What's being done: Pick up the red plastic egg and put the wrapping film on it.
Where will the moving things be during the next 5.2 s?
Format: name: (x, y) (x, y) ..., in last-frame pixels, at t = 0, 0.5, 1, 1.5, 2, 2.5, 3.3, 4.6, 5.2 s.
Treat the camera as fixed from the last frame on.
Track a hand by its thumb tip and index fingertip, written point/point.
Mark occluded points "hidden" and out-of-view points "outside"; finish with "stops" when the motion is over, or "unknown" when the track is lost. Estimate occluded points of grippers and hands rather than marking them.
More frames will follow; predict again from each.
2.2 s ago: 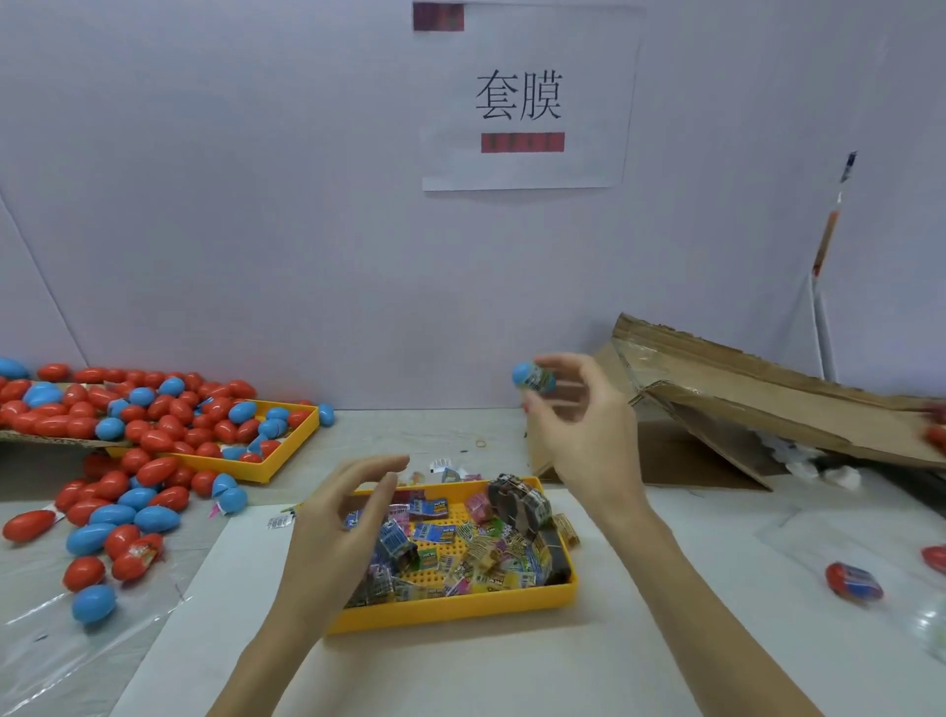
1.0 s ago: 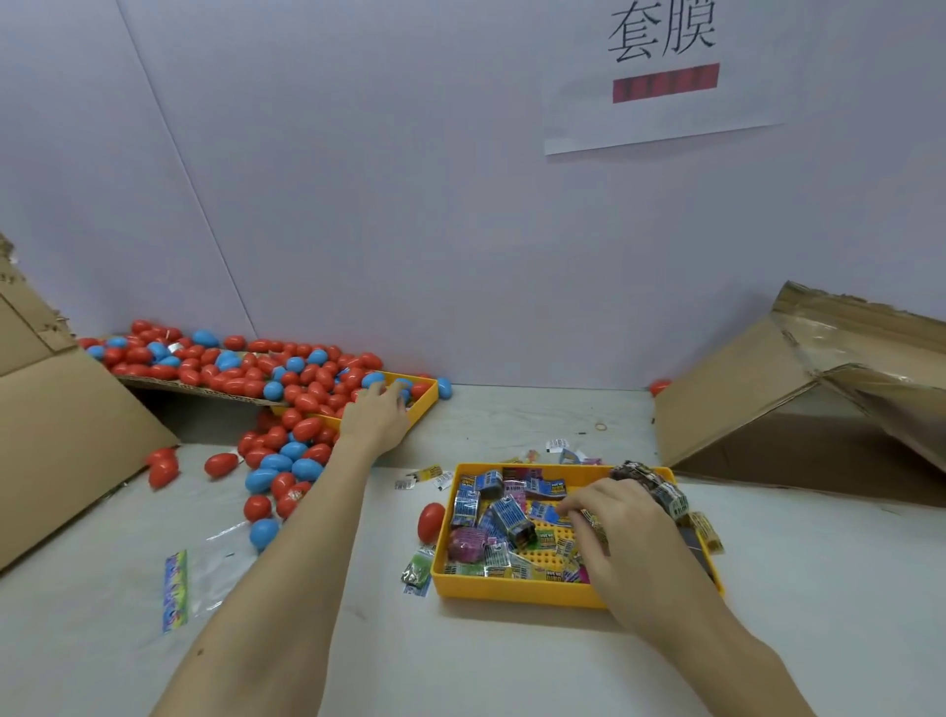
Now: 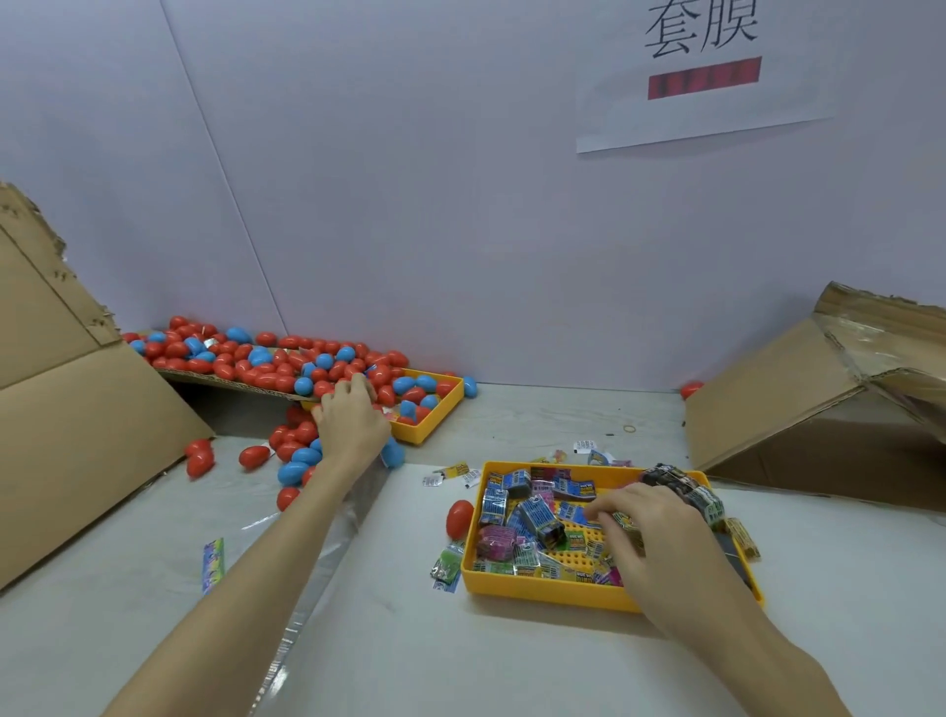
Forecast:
red plastic egg: hidden hidden (455, 379) (581, 493) (544, 454) (508, 455) (524, 488) (534, 510) (530, 508)
left hand: (369, 409)/(369, 396) (423, 391)/(418, 383) (458, 381)/(457, 372) (571, 462)/(587, 489) (546, 455)/(551, 430) (535, 448)/(527, 429) (588, 494)/(567, 475) (567, 491)/(581, 474) (574, 492)/(574, 481)
right hand: (597, 516)/(579, 516) (600, 514)/(582, 512) (605, 506)/(585, 502) (576, 514)/(568, 452) (589, 500)/(589, 425) (588, 501)/(583, 504) (593, 494)/(591, 485) (581, 496)/(578, 497) (601, 494)/(615, 503)

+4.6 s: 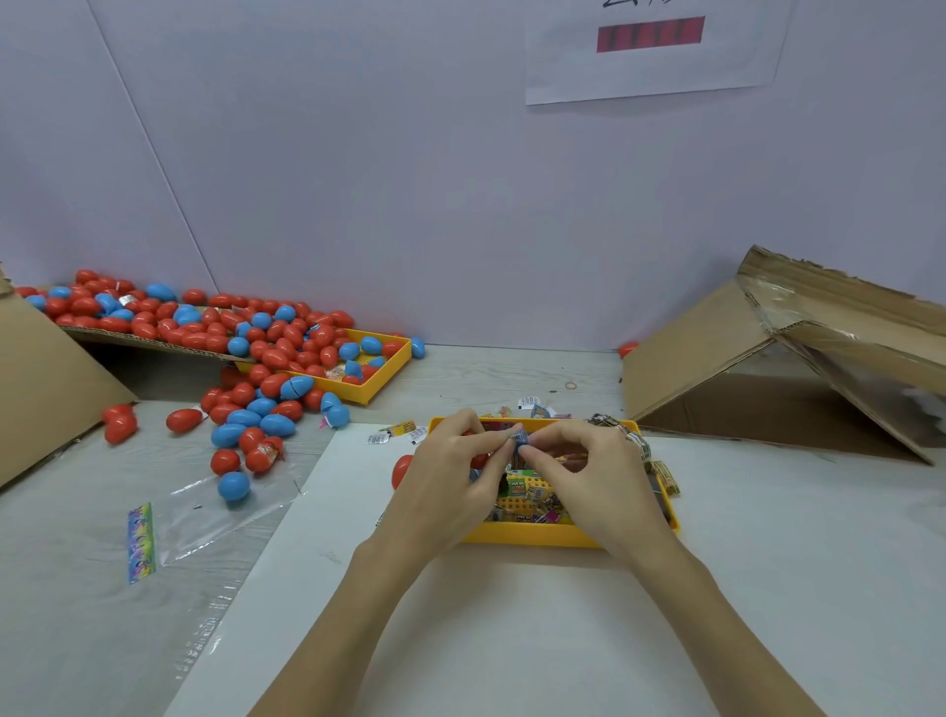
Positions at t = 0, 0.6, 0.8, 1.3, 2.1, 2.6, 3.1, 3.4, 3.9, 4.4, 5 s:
red plastic egg: (479, 460) (475, 457) (474, 454) (494, 434) (519, 436) (515, 435) (514, 427) (518, 420) (520, 425) (530, 431) (516, 429)
blue printed wrapping film: (520, 439) (526, 443) (520, 434) (540, 440) (545, 433) (542, 432) (541, 424) (540, 419) (536, 433) (536, 431) (519, 429)
left hand: (511, 440)/(525, 424) (517, 441)/(518, 431) (524, 437)/(524, 439) (505, 438)/(512, 419) (525, 446)/(513, 387) (521, 447)/(513, 392) (525, 439)/(514, 403) (527, 435)/(518, 397) (522, 442)/(516, 387) (517, 441)/(518, 398) (529, 439)/(519, 402)
right hand: (523, 444)/(520, 445) (543, 442)/(555, 450) (532, 429)/(530, 415) (547, 435)/(543, 432) (551, 417)/(549, 414) (551, 416)/(544, 415) (538, 429)/(540, 419) (546, 429)/(534, 419) (539, 429)/(519, 436) (539, 427)/(515, 439) (528, 426)/(502, 431)

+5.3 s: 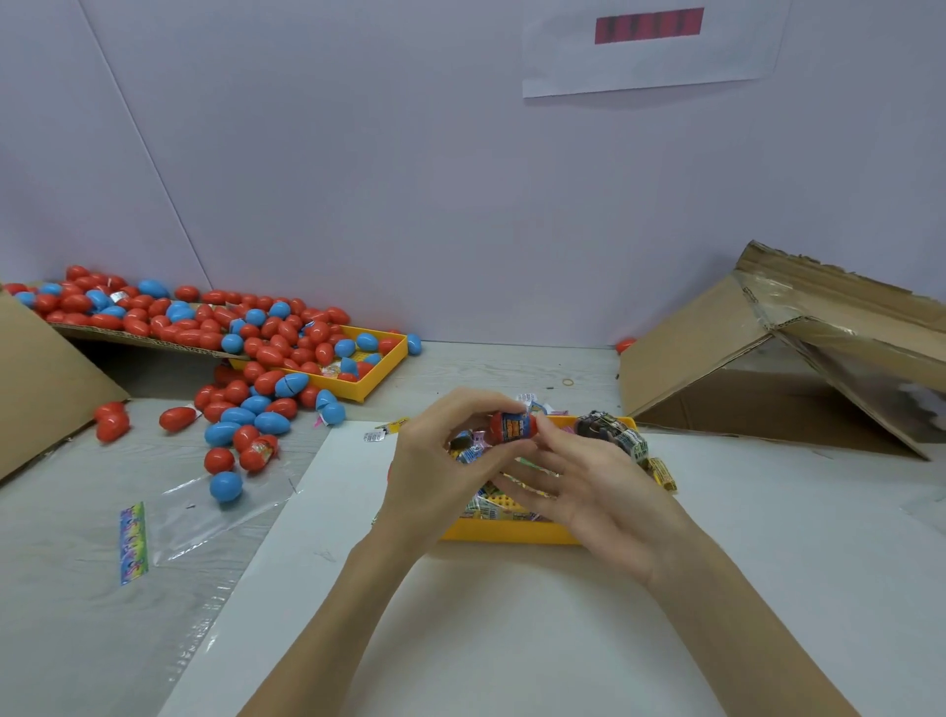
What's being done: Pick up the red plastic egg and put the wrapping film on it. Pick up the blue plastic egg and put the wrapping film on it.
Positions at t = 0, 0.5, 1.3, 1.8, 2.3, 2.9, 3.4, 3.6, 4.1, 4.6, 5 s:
red plastic egg: (508, 427) (729, 246) hidden hidden hidden hidden hidden hidden hidden hidden hidden
blue printed wrapping film: (513, 427) (725, 250) hidden hidden hidden hidden hidden hidden hidden hidden hidden
blue plastic egg: hidden hidden hidden hidden hidden (504, 421) (512, 418) (505, 429) (460, 412) (451, 419) (431, 405)
left hand: (526, 438)/(518, 401) (508, 428)/(503, 399) (278, 429)/(241, 412) (269, 418)/(250, 419) (257, 424)/(250, 409) (504, 443)/(500, 380) (509, 442)/(501, 381) (516, 447)/(507, 404) (456, 405)/(486, 397) (474, 408)/(469, 405) (433, 397)/(449, 390)
right hand: (529, 414)/(497, 427) (737, 248)/(676, 261) (513, 444)/(499, 462) (516, 441)/(502, 459) (523, 435)/(507, 453) (527, 428)/(519, 391) (510, 435)/(512, 399) (512, 423)/(500, 423) (529, 456)/(512, 448) (527, 462)/(529, 465) (522, 463)/(523, 468)

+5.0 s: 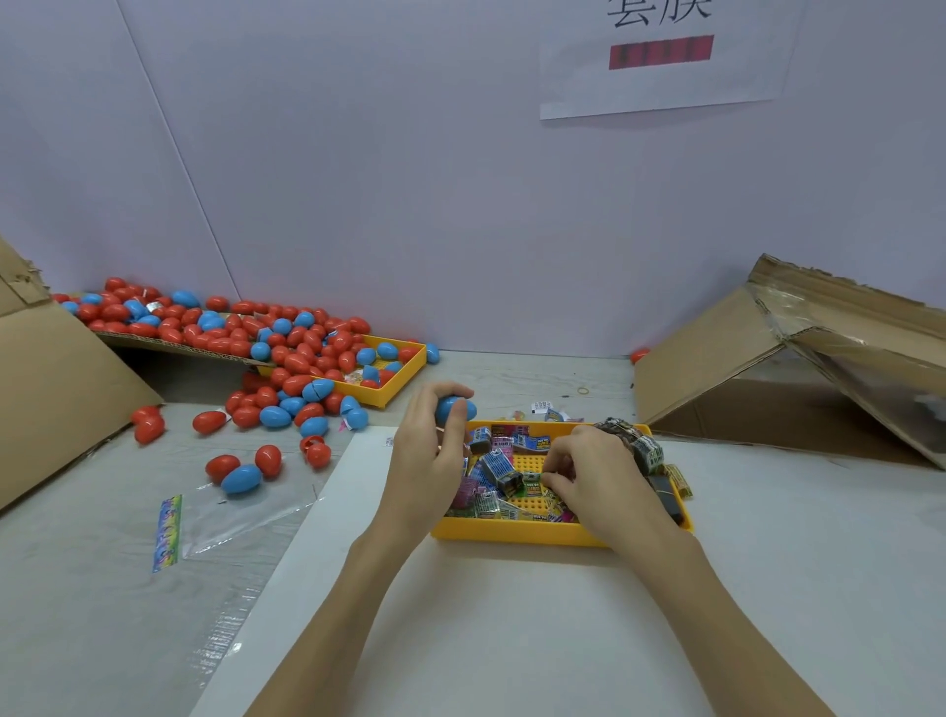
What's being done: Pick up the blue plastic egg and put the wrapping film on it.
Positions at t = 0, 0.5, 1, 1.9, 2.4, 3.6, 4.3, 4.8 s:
blue plastic egg: (454, 409) (469, 444) (480, 461) (505, 435) (518, 439) (509, 438) (511, 449) (507, 446)
green printed wrapping film: hidden (518, 435) (523, 446) (544, 433) (542, 425) (537, 431) (535, 441) (529, 440)
left hand: (456, 402)/(470, 396) (520, 429)/(510, 432) (510, 443)/(519, 426) (505, 447)/(509, 416) (516, 449)/(518, 411) (511, 447)/(517, 412) (505, 450)/(524, 424) (501, 448)/(520, 417)
right hand: (539, 467)/(541, 472) (529, 440)/(527, 424) (531, 437)/(530, 449) (553, 418)/(550, 432) (555, 415)/(546, 416) (538, 437)/(533, 425) (537, 435)/(530, 440) (536, 436)/(526, 436)

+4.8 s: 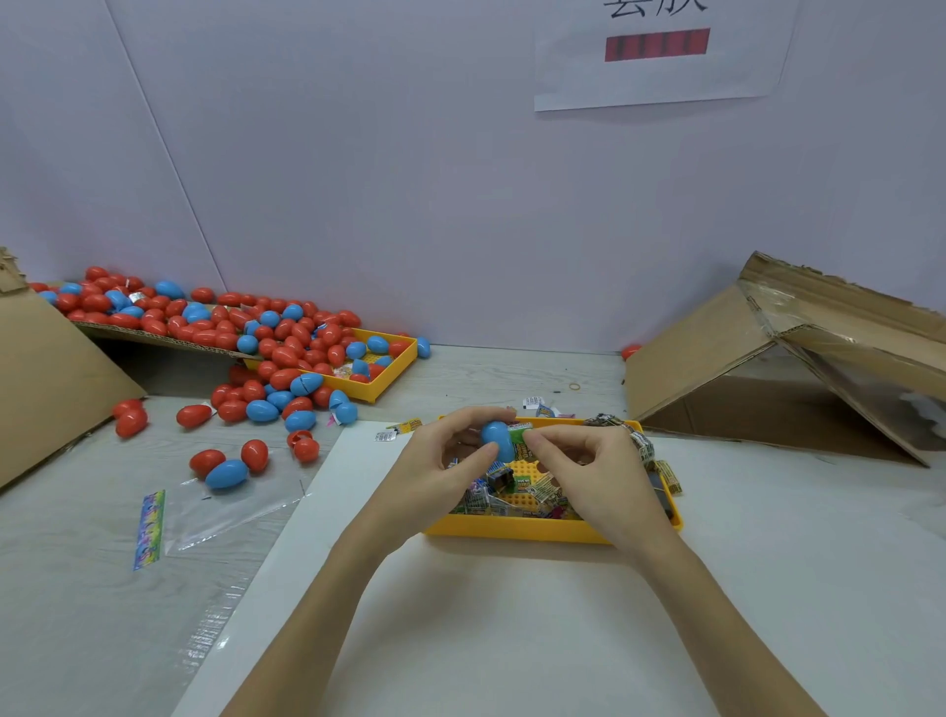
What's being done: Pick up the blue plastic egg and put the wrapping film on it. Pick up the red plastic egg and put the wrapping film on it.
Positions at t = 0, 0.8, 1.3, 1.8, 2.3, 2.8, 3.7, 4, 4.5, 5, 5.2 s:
blue plastic egg: (498, 442) (497, 420) (504, 420) (514, 432) (516, 434) (520, 441) (800, 247) (916, 316) hidden hidden hidden
green printed wrapping film: (520, 436) (520, 419) (523, 424) (527, 441) (520, 445) (518, 441) (793, 249) (913, 317) hidden hidden hidden
left hand: (491, 444)/(511, 413) (493, 427)/(502, 393) (506, 441)/(501, 385) (506, 436)/(510, 395) (503, 424)/(514, 399) (499, 421)/(521, 406) (449, 406)/(462, 398) (454, 411)/(463, 417) (347, 349)/(345, 350) (343, 362)/(337, 357) (344, 344)/(345, 326)
right hand: (527, 432)/(517, 432) (515, 431)/(526, 408) (522, 432)/(514, 417) (523, 426)/(497, 441) (519, 424)/(497, 434) (523, 417)/(492, 434) (757, 286)/(788, 219) (612, 386)/(609, 352) (522, 456)/(510, 448) stops

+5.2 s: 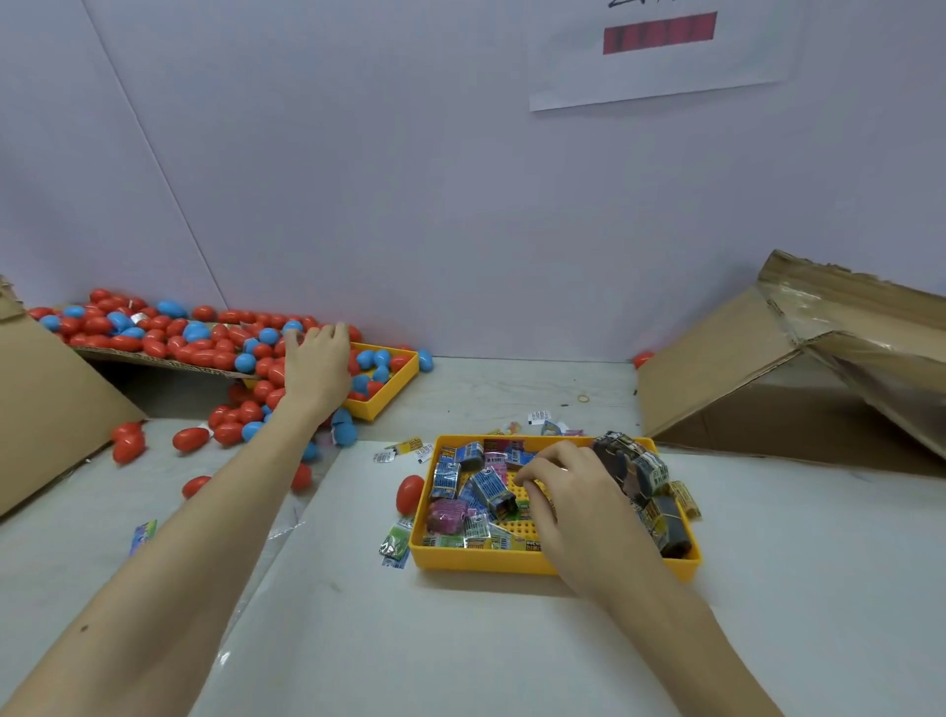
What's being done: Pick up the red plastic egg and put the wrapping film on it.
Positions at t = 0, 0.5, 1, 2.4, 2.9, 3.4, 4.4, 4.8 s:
red plastic egg: hidden (498, 433) (467, 435) (450, 452) (463, 464) (488, 454) (521, 467) (521, 463)
green printed wrapping film: hidden hidden hidden (518, 445) (524, 462) (542, 463) (544, 457) (548, 451)
left hand: (340, 361)/(341, 343) (526, 415)/(508, 421) (494, 439)/(498, 395) (502, 441)/(498, 438) (516, 464)/(511, 456) (506, 460)/(496, 432) (527, 468)/(528, 440) (520, 460)/(523, 427)
right hand: (527, 482)/(515, 475) (510, 471)/(516, 418) (508, 501)/(521, 489) (537, 438)/(529, 414) (528, 448)/(515, 438) (541, 466)/(540, 468) (551, 448)/(544, 444) (559, 436)/(552, 441)

